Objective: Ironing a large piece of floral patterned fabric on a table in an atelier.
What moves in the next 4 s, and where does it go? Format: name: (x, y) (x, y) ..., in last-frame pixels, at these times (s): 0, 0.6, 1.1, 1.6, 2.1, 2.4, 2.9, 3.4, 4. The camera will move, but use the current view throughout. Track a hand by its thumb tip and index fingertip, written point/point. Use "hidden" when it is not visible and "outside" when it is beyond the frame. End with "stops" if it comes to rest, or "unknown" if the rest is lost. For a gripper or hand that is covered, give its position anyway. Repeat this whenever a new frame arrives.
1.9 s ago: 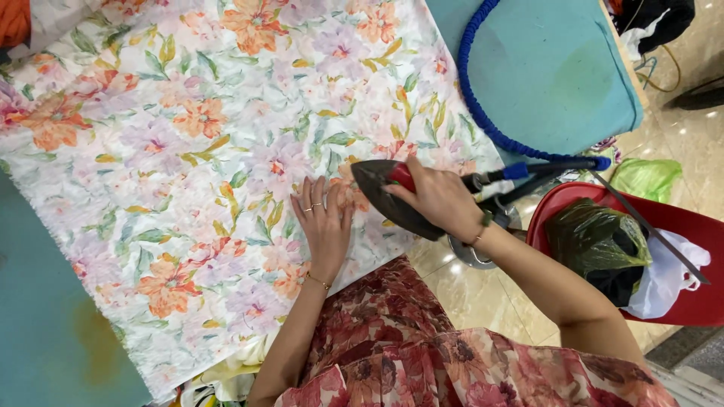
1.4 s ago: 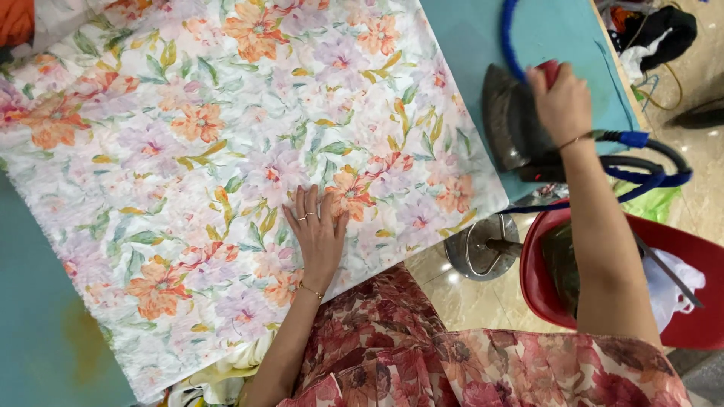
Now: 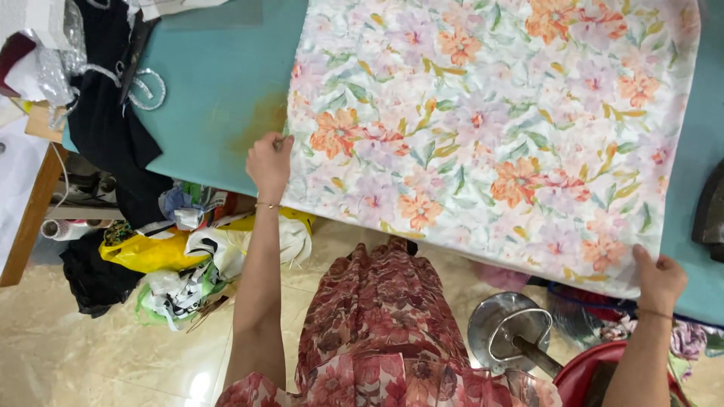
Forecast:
large white floral fabric: (481, 119) (467, 127) (455, 141) (451, 162) (471, 158) (476, 159) (455, 159) (459, 167) (444, 174)
left hand: (291, 138)/(283, 141) (297, 134)/(288, 139) (251, 168)/(257, 162) (259, 225)/(261, 229) (258, 195)/(263, 193) (247, 192)/(247, 200) (257, 168)/(247, 176) (244, 173)/(230, 163) (263, 181)/(248, 168)
right hand: (636, 250)/(640, 258) (628, 253)/(626, 254) (625, 290)/(622, 283) (567, 309)/(564, 307) (610, 295)/(617, 298) (610, 273)/(630, 275) (619, 267)/(622, 272) (610, 276)/(627, 277) (635, 297)/(635, 297)

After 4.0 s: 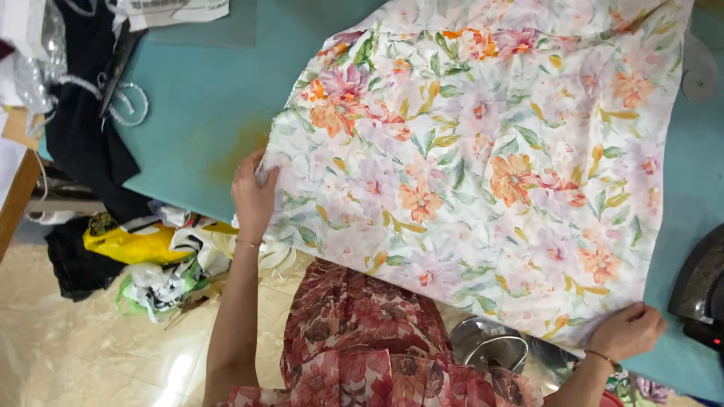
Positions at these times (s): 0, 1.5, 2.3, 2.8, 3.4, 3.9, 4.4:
large white floral fabric: (466, 170) (467, 155) (470, 162) (471, 152) (457, 167) (460, 163) (483, 137)
left hand: (277, 167)/(263, 153) (467, 33)/(478, 21) (499, 73)/(510, 60) outside outside outside (372, 155)/(368, 111)
right hand: (637, 315)/(637, 314) (674, 157)/(695, 148) (722, 116)/(720, 114) (720, 120)/(717, 124) outside outside (451, 238)/(472, 212)

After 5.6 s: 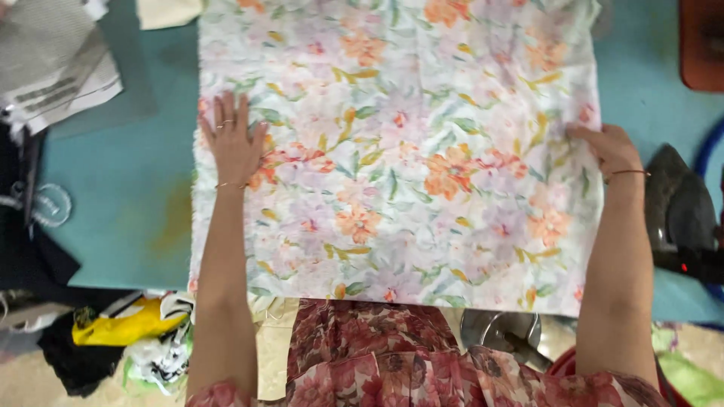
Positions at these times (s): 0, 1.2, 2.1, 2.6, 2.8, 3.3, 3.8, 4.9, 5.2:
steam iron with red handle: (684, 215) (684, 215) (667, 205) (488, 229) (481, 209) (498, 188) (419, 202) (389, 140) (388, 126)
large white floral fabric: (396, 141) (382, 145) stops
left hand: (263, 123)/(241, 94) (321, 103)/(307, 71) (453, 206)/(460, 168) (416, 181)/(416, 156) (411, 182)/(410, 152) (407, 178)/(404, 153) (357, 144)/(356, 130) (374, 84)/(380, 71) (408, 68)/(416, 55)
right hand: (578, 125)/(580, 125) (623, 112)/(646, 100) (688, 190)/(701, 207) (481, 219)/(502, 212) (476, 200)/(497, 194) (501, 163)/(526, 169) (411, 204)/(436, 198) (391, 157)/(417, 154) (388, 148)/(414, 146)

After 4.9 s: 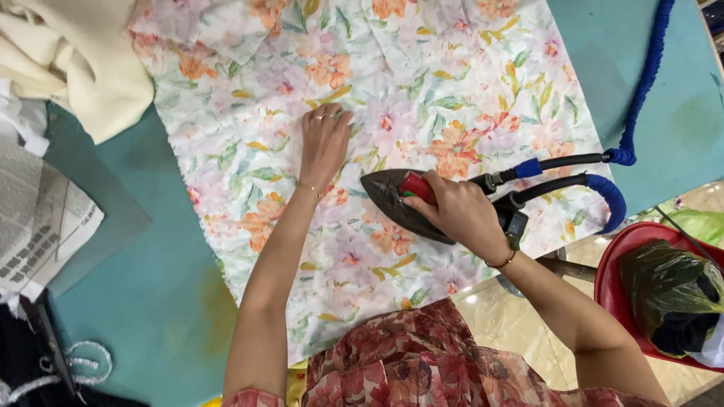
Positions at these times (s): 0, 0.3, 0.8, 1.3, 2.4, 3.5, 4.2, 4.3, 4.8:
steam iron with red handle: (416, 203) (409, 195) (394, 140) (384, 48) (449, 149) (425, 206) (365, 163) (359, 151) (370, 117)
left hand: (350, 129)/(350, 116) (373, 96)/(375, 80) (362, 55)/(359, 29) (358, 122)/(342, 91) (354, 198)/(329, 171) (345, 199)/(326, 183) (266, 215)/(246, 200) stops
right hand: (408, 201)/(431, 186) (401, 193)/(424, 178) (385, 127)/(412, 122) (373, 1)/(403, 7) (441, 124)/(468, 121) (411, 194)/(434, 182) (349, 133)/(379, 134) (342, 116)/(372, 119) (355, 74)/(386, 82)

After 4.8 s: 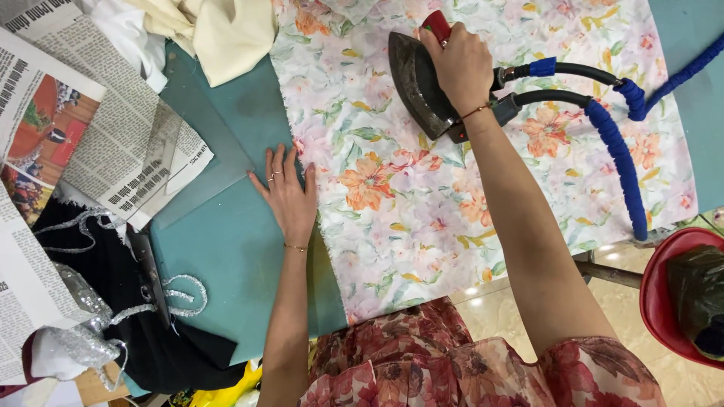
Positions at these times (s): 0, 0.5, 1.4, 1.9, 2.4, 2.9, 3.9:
steam iron with red handle: (430, 81) (469, 115) (371, 157) (379, 149) (423, 124) (363, 122) (320, 121)
left hand: (310, 168)/(292, 150) (312, 166)/(294, 150) (295, 172)/(285, 157) (283, 174)/(276, 165) (286, 173)/(280, 165) (287, 171)/(281, 162) (279, 168)/(274, 160)
right hand: (423, 32)/(452, 45) (470, 70)/(494, 88) (356, 126)/(388, 132) (363, 117)/(396, 121) (412, 86)/(441, 96) (344, 87)/(377, 92) (295, 87)/(329, 86)

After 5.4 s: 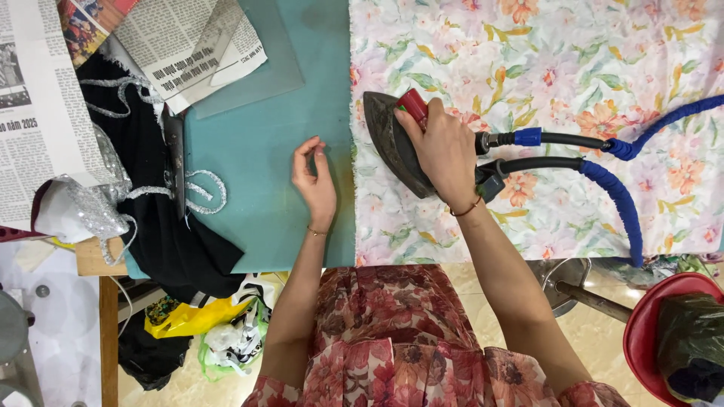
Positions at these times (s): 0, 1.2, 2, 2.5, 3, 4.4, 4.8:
steam iron with red handle: (405, 141) (398, 181) (382, 100) (381, 102) (385, 47) (388, 173) (398, 132)
left hand: (318, 152)/(316, 140) (322, 156)/(322, 146) (322, 155)/(323, 145) (330, 148)/(327, 139) (335, 147)/(332, 137) (342, 200)/(333, 190) (352, 206)/(344, 193)
right hand: (400, 112)/(431, 124) (389, 168)/(416, 165) (371, 61)/(405, 69) (372, 64)/(406, 73) outside/(403, 7) (370, 158)/(401, 146) (379, 99)/(412, 96)

